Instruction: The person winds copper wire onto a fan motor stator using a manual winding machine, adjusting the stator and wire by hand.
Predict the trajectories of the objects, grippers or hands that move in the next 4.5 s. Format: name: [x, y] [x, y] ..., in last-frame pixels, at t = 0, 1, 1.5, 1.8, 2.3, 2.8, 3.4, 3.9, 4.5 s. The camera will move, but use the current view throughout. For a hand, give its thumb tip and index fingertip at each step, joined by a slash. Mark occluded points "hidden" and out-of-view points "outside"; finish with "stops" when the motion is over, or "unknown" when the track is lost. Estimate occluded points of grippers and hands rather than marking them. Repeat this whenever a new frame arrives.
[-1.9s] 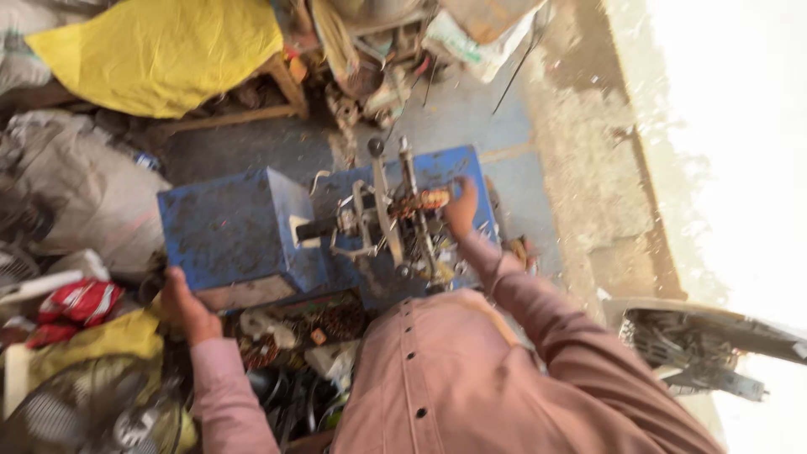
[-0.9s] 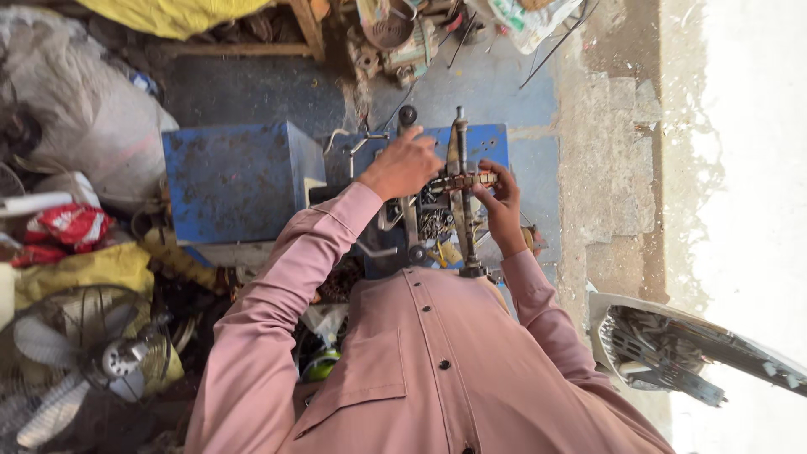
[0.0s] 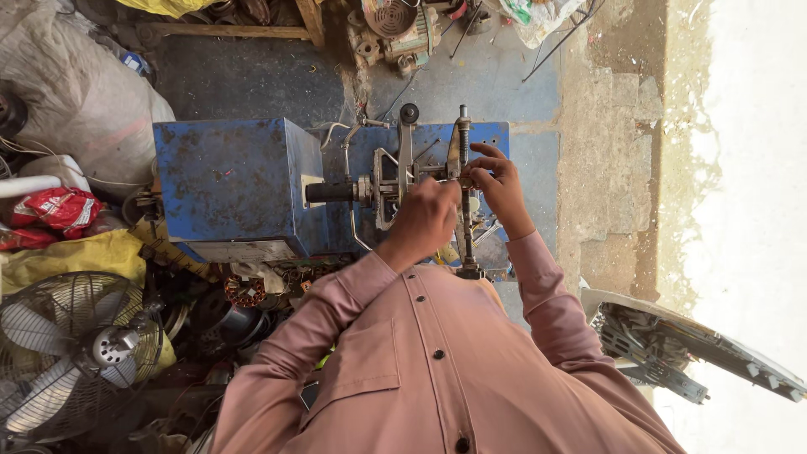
copper-wound fan stator: [467, 180] [473, 175] [474, 177] [471, 172] [444, 181] [442, 177] [446, 178] stops
left hand: [449, 203]/[449, 202] [448, 147]/[442, 148] [442, 116]/[438, 124] [442, 114]/[438, 115] [440, 113]/[435, 115] [445, 117]/[446, 119] [142, 206]/[163, 183] [151, 268]/[121, 283] [354, 246]/[343, 244]
right hand: [475, 173]/[465, 173] [456, 216]/[461, 191] [513, 169]/[500, 173] [472, 182]/[480, 174] [457, 171]/[445, 170] [456, 170]/[443, 171] [474, 137]/[458, 149] [442, 144]/[442, 138] [443, 151]/[444, 137]

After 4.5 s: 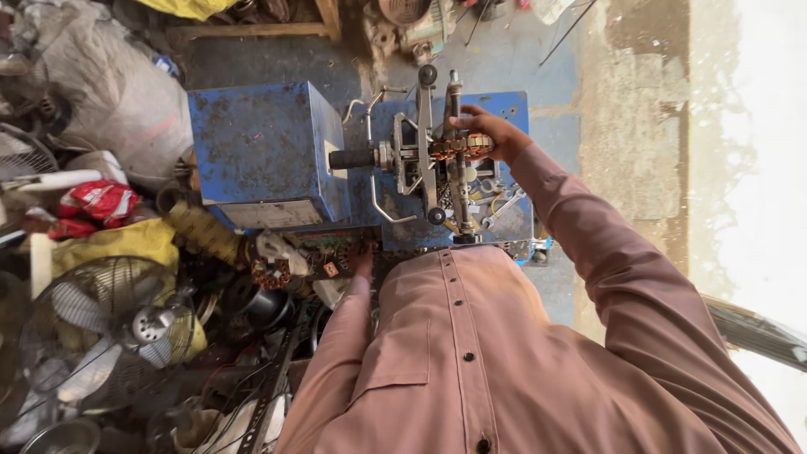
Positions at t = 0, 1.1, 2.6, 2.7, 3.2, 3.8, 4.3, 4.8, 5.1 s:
left hand: [372, 224]/[362, 223] [189, 183]/[195, 174] [202, 191]/[205, 178] [204, 190]/[208, 177] stops

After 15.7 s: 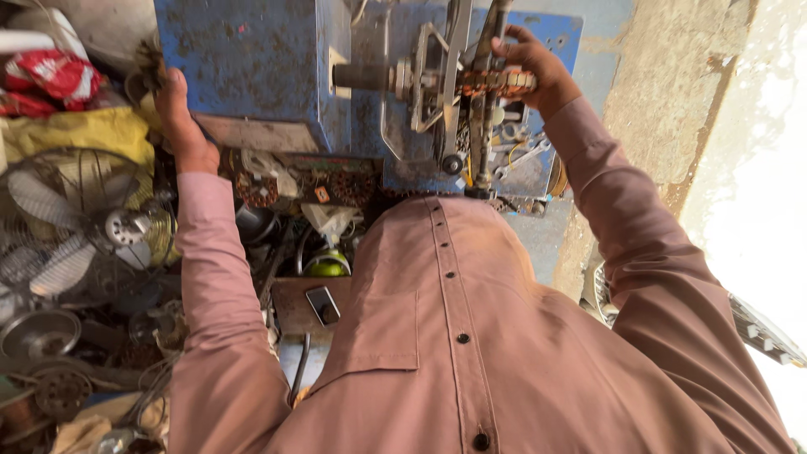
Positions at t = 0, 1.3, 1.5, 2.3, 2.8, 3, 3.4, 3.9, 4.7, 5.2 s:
copper-wound fan stator: [494, 82] [513, 82] [525, 79] [527, 84] [533, 87] [542, 85] [534, 83] [526, 87] [498, 86] [498, 83]
left hand: [171, 77]/[181, 59] [338, 112]/[332, 107] [491, 162]/[501, 142] [521, 112]/[526, 107] [512, 110]/[508, 109] [525, 82]/[513, 84] [533, 51]/[527, 43] [523, 11]/[515, 16] outside outside
right hand: [497, 43]/[495, 30] [487, 105]/[520, 71] [544, 95]/[580, 60] [543, 105]/[541, 90] [525, 119]/[533, 99] [519, 116]/[533, 93] [526, 116]/[536, 103] [577, 72]/[559, 75] [507, 88]/[500, 74] [502, 85]/[499, 70]

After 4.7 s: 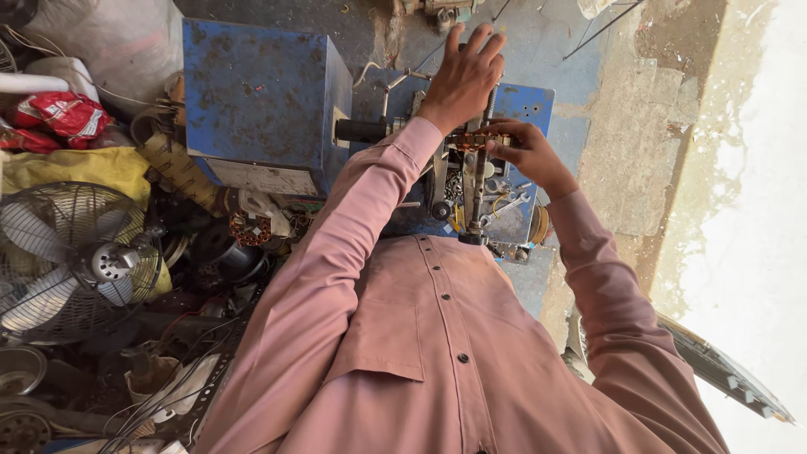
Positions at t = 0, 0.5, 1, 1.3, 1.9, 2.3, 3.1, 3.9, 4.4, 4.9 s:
left hand: [489, 67]/[486, 65] [491, 68]/[489, 69] [218, 62]/[195, 54] [181, 138]/[193, 117] [243, 201]/[208, 220] [379, 210]/[383, 210] [343, 212]/[345, 218] [193, 136]/[197, 125] [194, 130]/[205, 115] [193, 131]/[202, 113]
right hand: [484, 144]/[478, 131] [480, 141]/[477, 128] [497, 114]/[512, 83] [508, 97]/[486, 102] [486, 108]/[489, 104] [484, 104]/[478, 100] [483, 102]/[476, 100] [479, 115]/[480, 103] stops

